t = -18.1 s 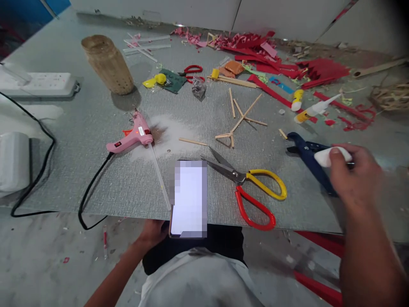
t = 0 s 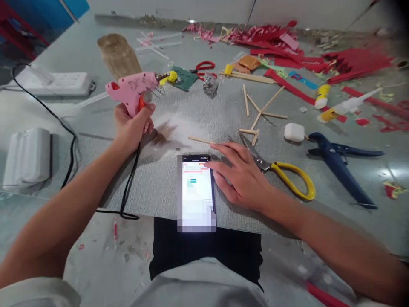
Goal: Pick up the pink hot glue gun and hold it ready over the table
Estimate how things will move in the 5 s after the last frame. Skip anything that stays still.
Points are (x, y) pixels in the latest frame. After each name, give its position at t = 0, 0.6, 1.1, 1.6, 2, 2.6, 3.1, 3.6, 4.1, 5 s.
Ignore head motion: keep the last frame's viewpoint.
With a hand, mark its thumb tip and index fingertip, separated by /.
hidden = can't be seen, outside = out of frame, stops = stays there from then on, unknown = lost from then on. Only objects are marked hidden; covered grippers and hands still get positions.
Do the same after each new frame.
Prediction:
pink hot glue gun: (131, 89) (135, 88) (135, 88) (136, 88) (137, 89) (137, 90) stops
left hand: (155, 100)/(146, 112) (156, 107)/(149, 114) (154, 107)/(151, 109) (156, 108)/(152, 112) (156, 109)/(151, 112) (157, 110)/(153, 112) stops
right hand: (216, 174)/(205, 166) (219, 174)/(206, 168) (224, 173)/(208, 169) (223, 188)/(206, 186) (224, 177)/(208, 176) (223, 189)/(208, 191) (226, 177)/(208, 169) (225, 176)/(208, 165) (224, 184)/(206, 179) (221, 248)/(202, 231)

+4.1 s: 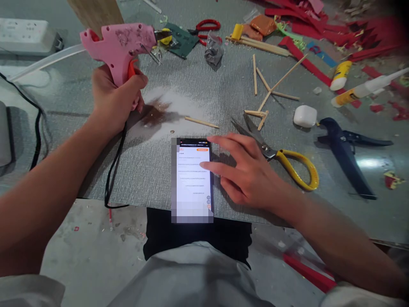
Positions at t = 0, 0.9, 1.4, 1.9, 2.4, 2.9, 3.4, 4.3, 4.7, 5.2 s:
right hand: (224, 172)/(204, 166) (218, 239)/(198, 223) (221, 231)/(203, 214) (212, 219)/(194, 203) (205, 222)/(187, 206) (218, 217)/(199, 200) (196, 215)/(179, 194) (206, 226)/(189, 210) (217, 226)/(199, 209) (218, 225)/(200, 205)

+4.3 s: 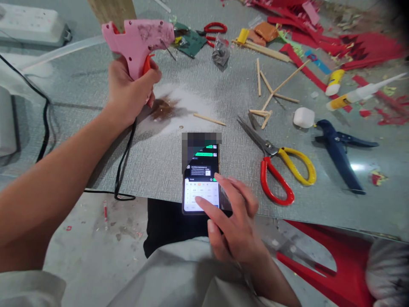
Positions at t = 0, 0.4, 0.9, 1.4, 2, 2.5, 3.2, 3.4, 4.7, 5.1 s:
right hand: (214, 217)/(199, 201) (225, 217)/(208, 201) (227, 216)/(210, 197) (216, 212)/(203, 193) (207, 207)/(193, 187) (210, 208)/(194, 189) (223, 215)/(204, 200) (212, 212)/(195, 193) (232, 202)/(221, 180) (230, 209)/(214, 190)

